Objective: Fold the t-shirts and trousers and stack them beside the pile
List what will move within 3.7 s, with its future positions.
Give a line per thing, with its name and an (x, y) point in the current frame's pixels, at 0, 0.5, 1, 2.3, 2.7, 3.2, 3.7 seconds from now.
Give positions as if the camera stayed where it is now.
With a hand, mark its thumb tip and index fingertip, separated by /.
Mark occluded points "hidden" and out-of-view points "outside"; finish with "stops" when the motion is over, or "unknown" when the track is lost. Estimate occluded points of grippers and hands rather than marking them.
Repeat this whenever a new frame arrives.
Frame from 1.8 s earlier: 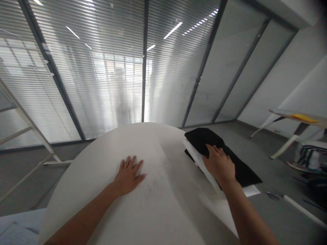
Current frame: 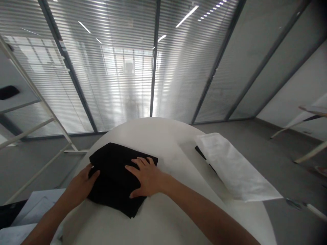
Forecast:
plain black trousers: (119, 177) (106, 192) (119, 179) (121, 170) (120, 167) (121, 168) (119, 175)
left hand: (99, 170)/(97, 163) (70, 191)/(76, 179) unknown
right hand: (130, 197)/(126, 166) (132, 173)/(126, 170) (150, 132)/(146, 133) (137, 138)/(136, 139) (147, 130)/(146, 123) (148, 129)/(147, 121) (158, 144)/(154, 144)

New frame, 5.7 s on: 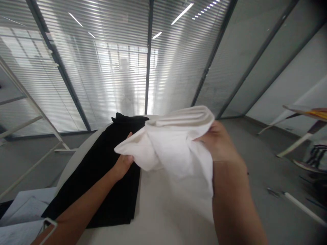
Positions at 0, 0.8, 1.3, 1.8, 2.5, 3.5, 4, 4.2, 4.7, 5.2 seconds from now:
white trousers: (174, 143) (131, 142) (97, 162) (95, 179) (105, 168) (107, 149) (112, 152) (113, 154) (112, 157) (112, 157)
right hand: (189, 134)/(184, 120) (143, 145)/(151, 125) (123, 162)/(121, 139) (109, 193)/(104, 170) (141, 138)/(138, 133) (150, 109)/(149, 108) (146, 136)/(142, 135) (146, 135)/(143, 130) (160, 140)/(159, 135) (194, 152)/(191, 136)

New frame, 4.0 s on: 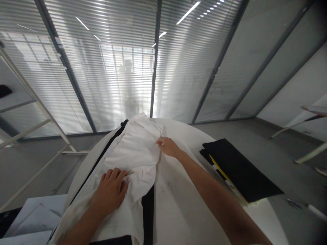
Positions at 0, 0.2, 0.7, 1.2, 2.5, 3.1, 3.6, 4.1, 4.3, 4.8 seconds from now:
white trousers: (128, 170) (130, 172) (130, 178) stops
black garment with gray patches: (241, 170) (241, 170) (241, 170) (248, 170) (239, 154) (184, 174) (142, 163) (128, 192) (122, 196) (124, 184)
left hand: (124, 181)/(128, 175) (125, 182)/(128, 175) (125, 181)/(128, 175) (125, 181)/(128, 175) (145, 169)/(146, 167) (154, 172)/(147, 150) (133, 154)/(119, 143) (105, 195)/(86, 178) (109, 203)/(109, 198) (114, 207)/(118, 204)
right hand: (158, 144)/(154, 143) (158, 142)/(154, 137) (174, 149)/(172, 143) (212, 163)/(208, 144) (236, 146)/(226, 134) (183, 152)/(177, 137) (158, 165)/(160, 144) (151, 174)/(147, 162) (138, 191)/(135, 173) (150, 146)/(146, 143)

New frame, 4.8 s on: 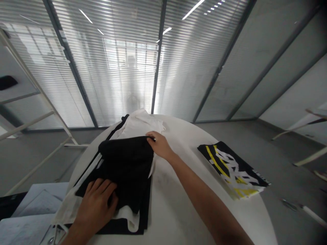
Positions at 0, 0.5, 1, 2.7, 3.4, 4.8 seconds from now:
black garment with gray patches: (123, 170) (122, 169) (126, 158) (138, 122) stops
black t-shirt with yellow and white print: (233, 169) (233, 169) (233, 169) hidden (199, 166) (116, 176)
left hand: (113, 192)/(116, 189) (114, 191)/(117, 188) (113, 190)/(117, 188) (152, 161)/(155, 161) (165, 171)/(155, 142) (93, 177)/(95, 155)
right hand: (149, 139)/(145, 136) (138, 154)/(133, 146) (165, 105)/(162, 104) unknown

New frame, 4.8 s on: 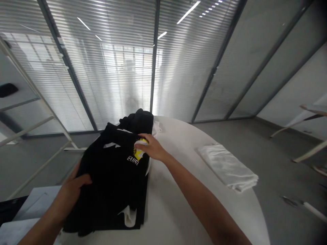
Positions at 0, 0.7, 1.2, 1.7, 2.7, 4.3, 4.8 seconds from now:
black t-shirt with yellow and white print: (112, 174) (115, 174) (116, 172) (117, 163) (121, 152) (127, 164) (127, 164)
white t-shirt: (228, 167) (228, 167) (228, 167) (228, 167) (228, 167) (196, 154) (162, 161)
left hand: (91, 175)/(93, 155) (114, 176)/(119, 170) (114, 176)/(119, 169) (113, 175)/(119, 169) (113, 175)/(119, 169) (143, 161)/(143, 146) (145, 153)/(146, 151)
right hand: (138, 145)/(138, 136) (136, 150)/(135, 149) (140, 151)/(136, 148) (135, 145)/(135, 134) (151, 100)/(151, 98) (204, 139)/(197, 133) (176, 144)/(171, 136)

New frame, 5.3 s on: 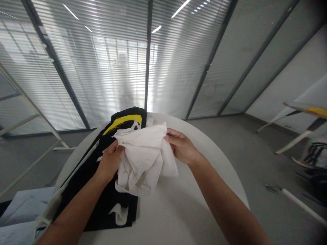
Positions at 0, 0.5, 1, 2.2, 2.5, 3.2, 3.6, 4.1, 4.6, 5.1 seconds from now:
white t-shirt: (146, 157) (138, 151) (102, 177) (103, 173) (107, 157) (108, 163) stops
left hand: (126, 143)/(128, 137) (117, 141)/(120, 139) (71, 166)/(77, 154) (99, 177)/(105, 171) (100, 177)/(104, 171) (101, 176)/(104, 172) (105, 166)/(108, 164) (151, 175)/(156, 167) (156, 177)/(160, 162) (162, 183)/(163, 165)
right hand: (164, 137)/(159, 133) (161, 128)/(158, 125) (125, 128)/(120, 127) (120, 157)/(118, 150) (144, 103)/(143, 105) (158, 149)/(154, 151) (173, 163)/(169, 166) (169, 168)/(164, 166) (169, 172)/(169, 157) (169, 174)/(171, 159)

